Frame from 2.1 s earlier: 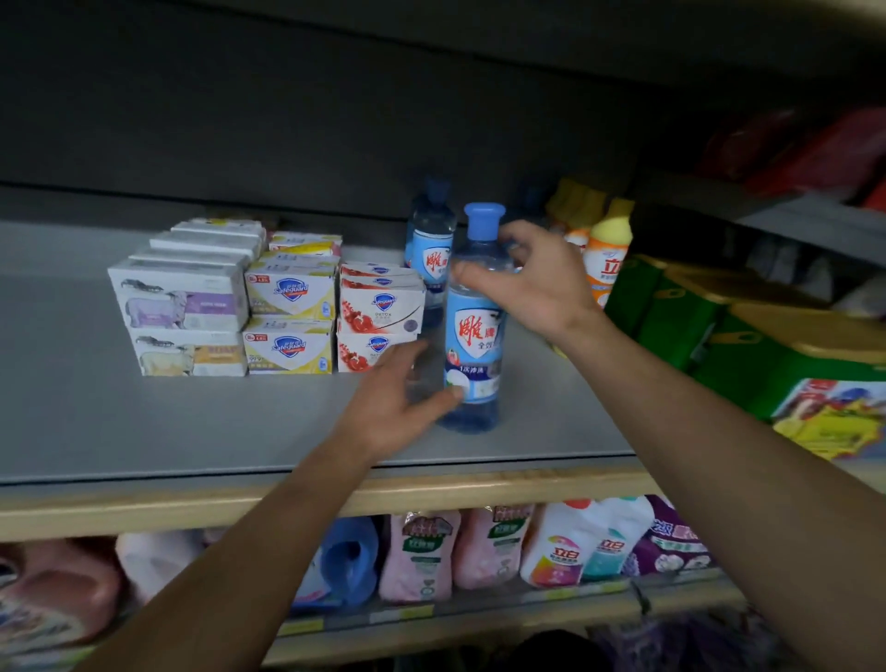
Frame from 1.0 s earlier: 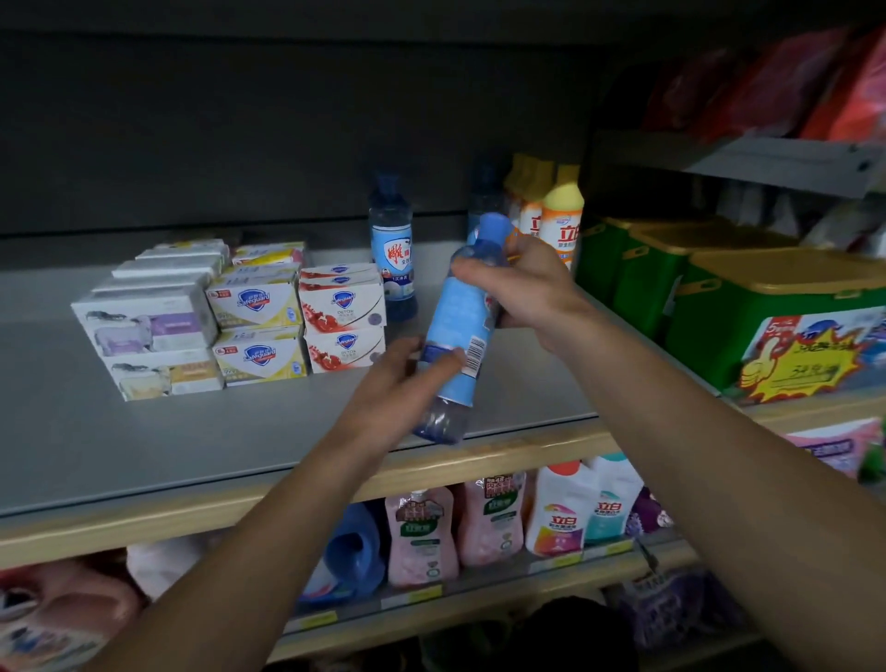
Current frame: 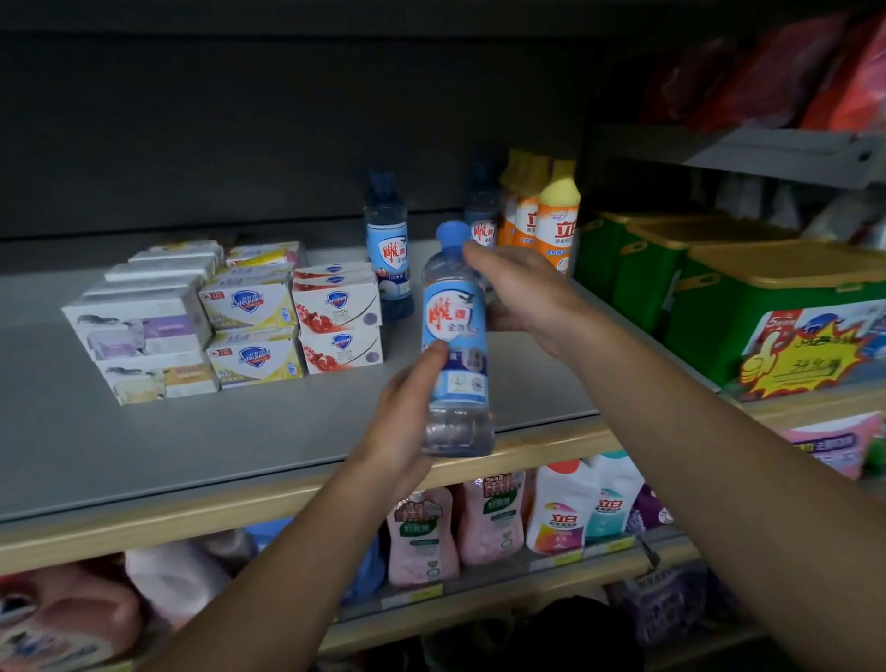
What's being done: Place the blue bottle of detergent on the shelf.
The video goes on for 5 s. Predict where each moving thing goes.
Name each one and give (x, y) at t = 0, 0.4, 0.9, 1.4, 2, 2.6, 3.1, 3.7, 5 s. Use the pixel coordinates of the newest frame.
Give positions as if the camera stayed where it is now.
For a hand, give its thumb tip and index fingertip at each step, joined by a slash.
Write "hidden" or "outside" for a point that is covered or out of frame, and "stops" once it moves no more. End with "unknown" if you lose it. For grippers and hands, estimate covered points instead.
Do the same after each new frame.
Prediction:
blue detergent bottle: (455, 341) (456, 355) (463, 308) (478, 283) (493, 245) (493, 238) (496, 238) (494, 222) (494, 222)
blue detergent bottle: (389, 247) (389, 247) (389, 247) (389, 247) (389, 247) (389, 247) (389, 247) (389, 247) (407, 268)
left hand: (452, 346)/(465, 360) (451, 332)/(482, 364) (476, 360)/(451, 321) (490, 333)/(458, 298) (502, 284)/(475, 268) (504, 274)/(478, 261) (494, 294)/(471, 278) (416, 398)/(403, 376) (392, 390)/(389, 380)
right hand: (456, 246)/(458, 268) (467, 284)/(467, 291) (474, 283)/(472, 232) (557, 361)/(571, 347) (560, 359)/(569, 343) (558, 358)/(568, 344) (559, 360)/(569, 345) (524, 358)/(531, 350) (390, 240)/(418, 206)

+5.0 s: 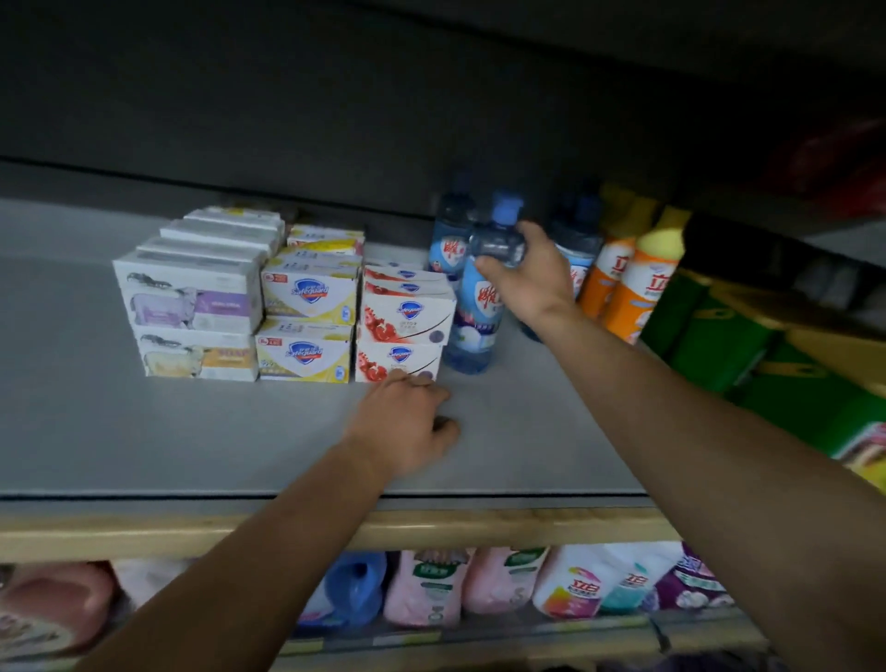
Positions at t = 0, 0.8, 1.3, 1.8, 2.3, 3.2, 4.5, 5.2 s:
blue detergent bottle: (483, 288) (590, 400) (608, 390) (579, 396) (600, 361) (597, 333) (604, 294) (599, 274)
left hand: (450, 421)/(441, 405) (635, 375)/(639, 415) (600, 392)/(590, 412) (544, 392)/(607, 432) (588, 405)/(560, 378) (571, 384)/(547, 349) (580, 332)/(558, 311) (472, 435)/(449, 404)
right hand: (477, 256)/(511, 225) (602, 306)/(560, 331) (600, 300)/(599, 307) (618, 313)/(584, 315) (577, 301)/(611, 262) (637, 432)/(647, 419) (642, 431)/(650, 414) (583, 413)/(583, 394)

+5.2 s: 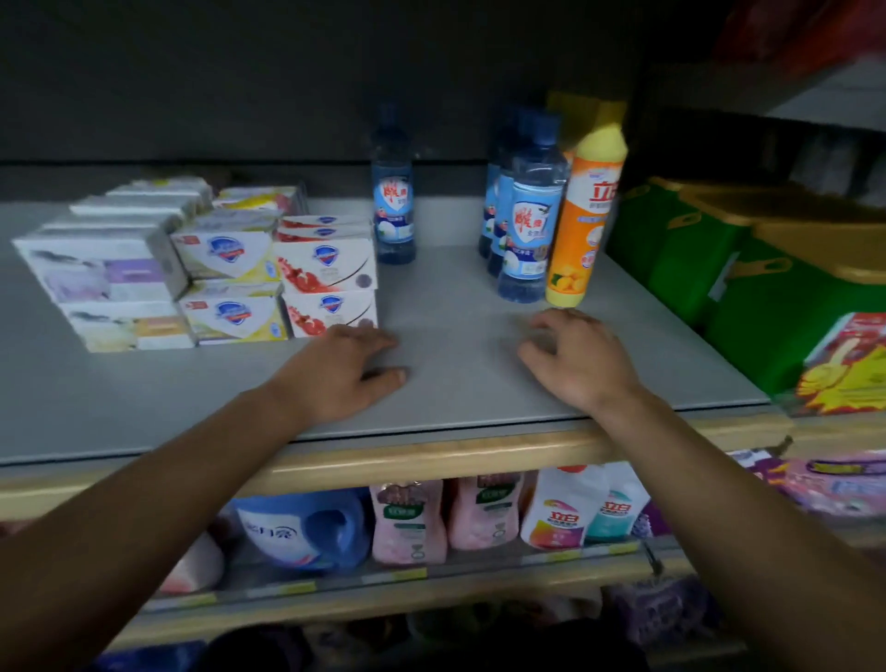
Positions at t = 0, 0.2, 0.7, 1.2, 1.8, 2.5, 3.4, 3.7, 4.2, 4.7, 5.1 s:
blue detergent bottle: (393, 187) (393, 187) (390, 181) (401, 179) (435, 263) (431, 351) (429, 303) (446, 273) (467, 311) (489, 288) (510, 275)
left hand: (403, 376)/(387, 349) (344, 375)/(331, 351) (323, 363)/(320, 359) (319, 361)/(325, 352) (344, 343)/(340, 314) (421, 302)/(468, 343) (378, 310)/(483, 372) (469, 341)/(442, 319) (433, 312)/(508, 328) (495, 341)/(481, 305) (520, 340)/(484, 290)
right hand: (523, 342)/(528, 324) (434, 292)/(444, 272) (376, 168)/(396, 173) (378, 162)/(414, 135) (416, 198)/(452, 174) (440, 266)/(416, 308) (467, 195)/(447, 213) (416, 192)/(478, 180) (479, 203)/(469, 219) (506, 251)/(502, 187) (579, 326)/(592, 295)

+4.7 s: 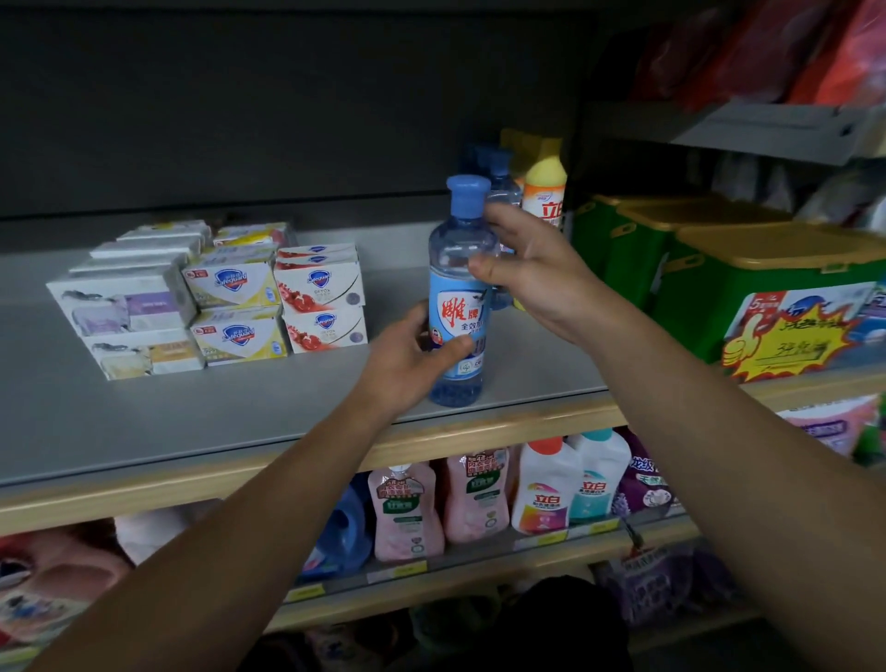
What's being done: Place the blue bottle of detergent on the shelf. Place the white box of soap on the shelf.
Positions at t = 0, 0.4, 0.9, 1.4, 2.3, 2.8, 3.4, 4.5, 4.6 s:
blue detergent bottle: (460, 294) (478, 283) (510, 252) (513, 245) stops
white and red soap box: (320, 284) (320, 284) (320, 284) (320, 284) (320, 284) (320, 284) (304, 292) (323, 354) (324, 349)
left hand: (468, 338)/(455, 310) (490, 336)/(457, 299) (519, 292)/(492, 273) (523, 285)/(498, 267) (447, 373)/(441, 354) (303, 393)/(288, 381) (282, 365)/(265, 334) (281, 335)/(293, 333) (282, 347)/(281, 324)
right hand: (470, 263)/(463, 213) (540, 323)/(549, 297) (565, 355)/(575, 336) (568, 354)/(577, 333) (556, 356)/(557, 338) (348, 296)/(350, 249) (337, 312)/(324, 262) (362, 355)/(346, 322) (353, 364)/(354, 312)

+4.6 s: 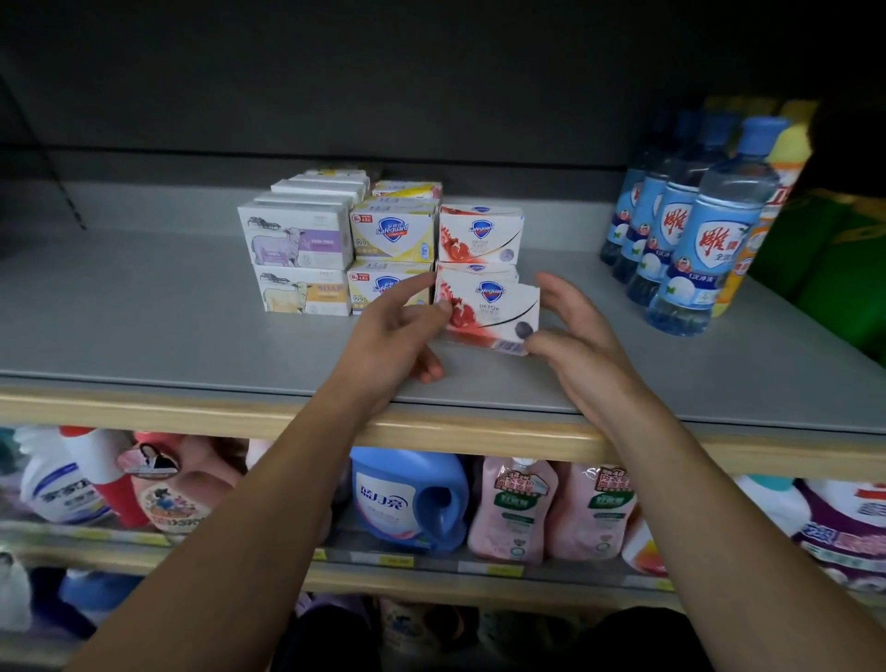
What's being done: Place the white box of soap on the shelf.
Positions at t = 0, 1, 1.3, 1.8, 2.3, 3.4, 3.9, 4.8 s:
white and red soap box: (487, 314) (487, 306) (567, 340) (595, 300) (595, 287) (585, 238) (575, 237) (575, 237)
white and red soap box: (476, 274) (476, 274) (476, 274) (476, 274) (476, 274) (476, 274) (476, 274) (475, 298)
left hand: (448, 304)/(448, 280) (455, 310)/(461, 294) (544, 343)/(531, 300) (586, 301)/(579, 269) (633, 341)/(604, 286) (624, 256)/(590, 243) (568, 300)/(575, 271) (454, 300)/(454, 268)
right hand: (515, 337)/(523, 279) (518, 323)/(521, 283) (602, 320)/(597, 307) (699, 363)/(714, 351) (704, 362)/(707, 349) (702, 360)/(702, 347) (688, 363)/(686, 350) (496, 300)/(489, 278)

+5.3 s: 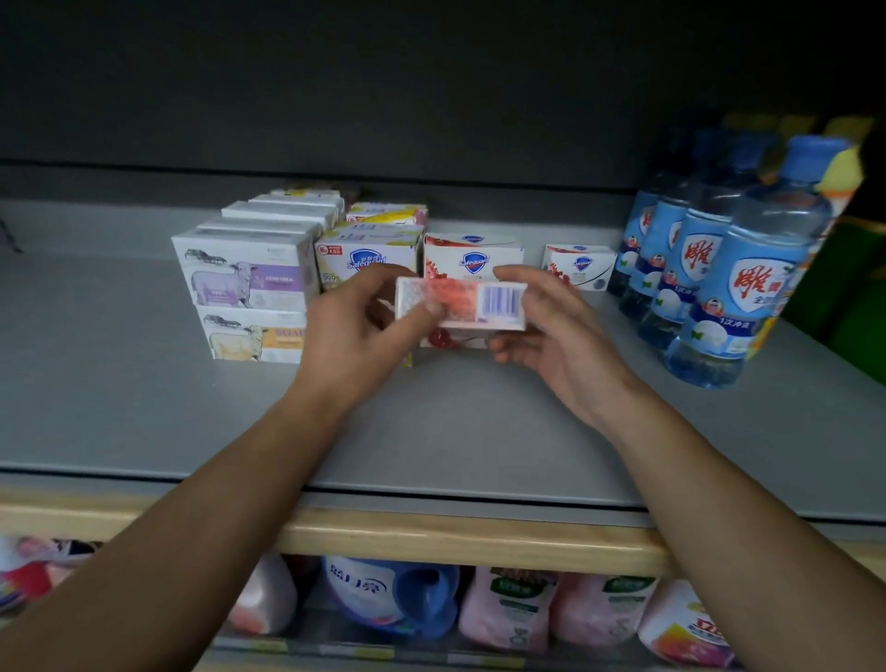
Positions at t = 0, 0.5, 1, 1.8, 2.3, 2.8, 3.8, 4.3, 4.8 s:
white and red soap box: (461, 303) (475, 315) (477, 315) (569, 320) (578, 276) (584, 277) (584, 277) (584, 277) hidden
white and red soap box: (472, 259) (472, 259) (472, 259) (472, 259) (472, 259) (472, 259) (448, 309) (477, 316) (572, 280)
left hand: (437, 300)/(421, 290) (452, 318)/(444, 255) (463, 332)/(446, 275) (429, 318)/(418, 303) (423, 315)/(412, 303) (419, 309)/(412, 301) (410, 272)/(392, 335) (474, 340)/(469, 254) (446, 262)/(444, 218)
right hand: (519, 293)/(494, 285) (515, 287)/(500, 281) (492, 326)/(491, 270) (564, 330)/(570, 283) (548, 303)/(574, 252) (511, 224)/(505, 212) (497, 284)/(482, 306) (491, 310)/(486, 272) (573, 288)/(580, 244)

